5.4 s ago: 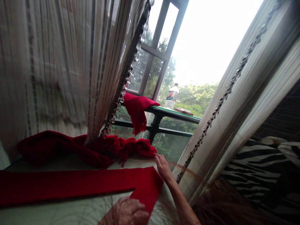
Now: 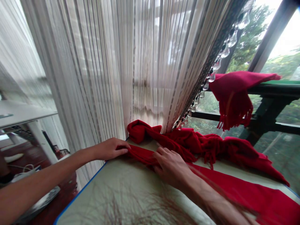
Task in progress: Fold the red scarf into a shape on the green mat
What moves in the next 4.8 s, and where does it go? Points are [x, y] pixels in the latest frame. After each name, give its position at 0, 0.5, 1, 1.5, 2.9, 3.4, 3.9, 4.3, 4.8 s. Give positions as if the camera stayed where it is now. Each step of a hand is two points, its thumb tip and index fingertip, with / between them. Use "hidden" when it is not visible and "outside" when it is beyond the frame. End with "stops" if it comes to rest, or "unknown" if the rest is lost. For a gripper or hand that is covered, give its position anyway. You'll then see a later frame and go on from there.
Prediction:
long folded red scarf: [216, 181] [198, 176] [195, 175] [196, 176] [193, 174] [199, 176] [197, 175] [195, 175] [191, 174]
left hand: [128, 151]/[131, 152] [121, 151]/[129, 145] [122, 162]/[131, 161] [121, 153]/[126, 153] [130, 145]/[131, 144] [130, 133]/[129, 134] [125, 143]/[123, 145] [120, 149]/[122, 147] [121, 151]/[123, 150]
right hand: [156, 165]/[154, 161] [135, 157]/[137, 156] [136, 153]/[137, 155] [136, 153]/[137, 154] [141, 149]/[140, 149] [144, 144]/[147, 147] [144, 149]/[149, 152] [143, 148]/[145, 147] [132, 160]/[133, 158]

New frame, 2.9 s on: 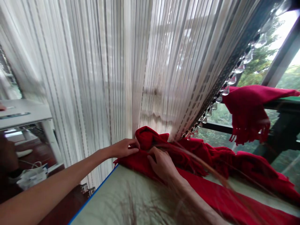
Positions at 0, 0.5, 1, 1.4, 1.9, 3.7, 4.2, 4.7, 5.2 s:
long folded red scarf: [206, 190] [214, 193] [210, 191] [208, 191] [204, 189] [193, 183] [194, 183] [200, 189] [223, 192]
left hand: [139, 152]/[140, 150] [140, 140]/[139, 140] [134, 149]/[131, 150] [130, 155]/[131, 153] [130, 157]/[133, 156] unknown
right hand: [150, 156]/[149, 156] [154, 152]/[156, 155] [152, 157]/[158, 161] [152, 156]/[154, 155] [141, 168]/[142, 165] [139, 170]/[134, 159] [134, 175]/[133, 158] [180, 158]/[173, 152] [183, 185]/[174, 166]

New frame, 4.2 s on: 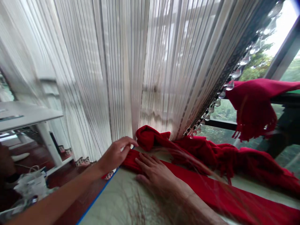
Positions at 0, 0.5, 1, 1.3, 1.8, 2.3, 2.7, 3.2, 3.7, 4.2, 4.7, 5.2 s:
long folded red scarf: [199, 184] [206, 191] [231, 193] [200, 187] [202, 188] [198, 185] [199, 186] [207, 189] [200, 189] stops
left hand: [131, 144]/[137, 144] [150, 151]/[152, 153] [148, 161]/[153, 153] [172, 159]/[171, 161] [174, 165]/[173, 165] [169, 162]/[168, 163] [181, 180]/[183, 164] [197, 199]/[201, 175] [180, 166]/[182, 163] [196, 166]/[193, 168] [186, 157]/[185, 159] [161, 161]/[164, 161]
right hand: [136, 178]/[134, 160] [184, 158]/[176, 152] [188, 187]/[178, 167] [201, 180]/[190, 171] [204, 185]/[194, 170] [204, 185]/[194, 170] [205, 188]/[195, 169] [206, 187]/[196, 169] [203, 190]/[194, 171] [204, 190]/[191, 173] [209, 189]/[194, 174] [209, 195]/[194, 174]

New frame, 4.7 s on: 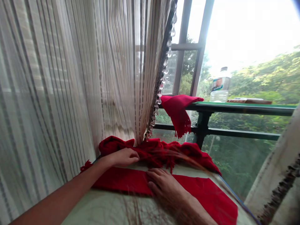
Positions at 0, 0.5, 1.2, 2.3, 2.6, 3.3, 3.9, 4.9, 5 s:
left hand: [138, 161]/[139, 163] [118, 170]/[122, 169] [85, 186]/[92, 181] [80, 185]/[86, 183] [80, 186]/[88, 182] [81, 187]/[88, 182] [80, 190]/[85, 189] [92, 174]/[91, 172] [91, 171]/[88, 172]
right hand: [150, 184]/[143, 174] [148, 188]/[144, 175] stops

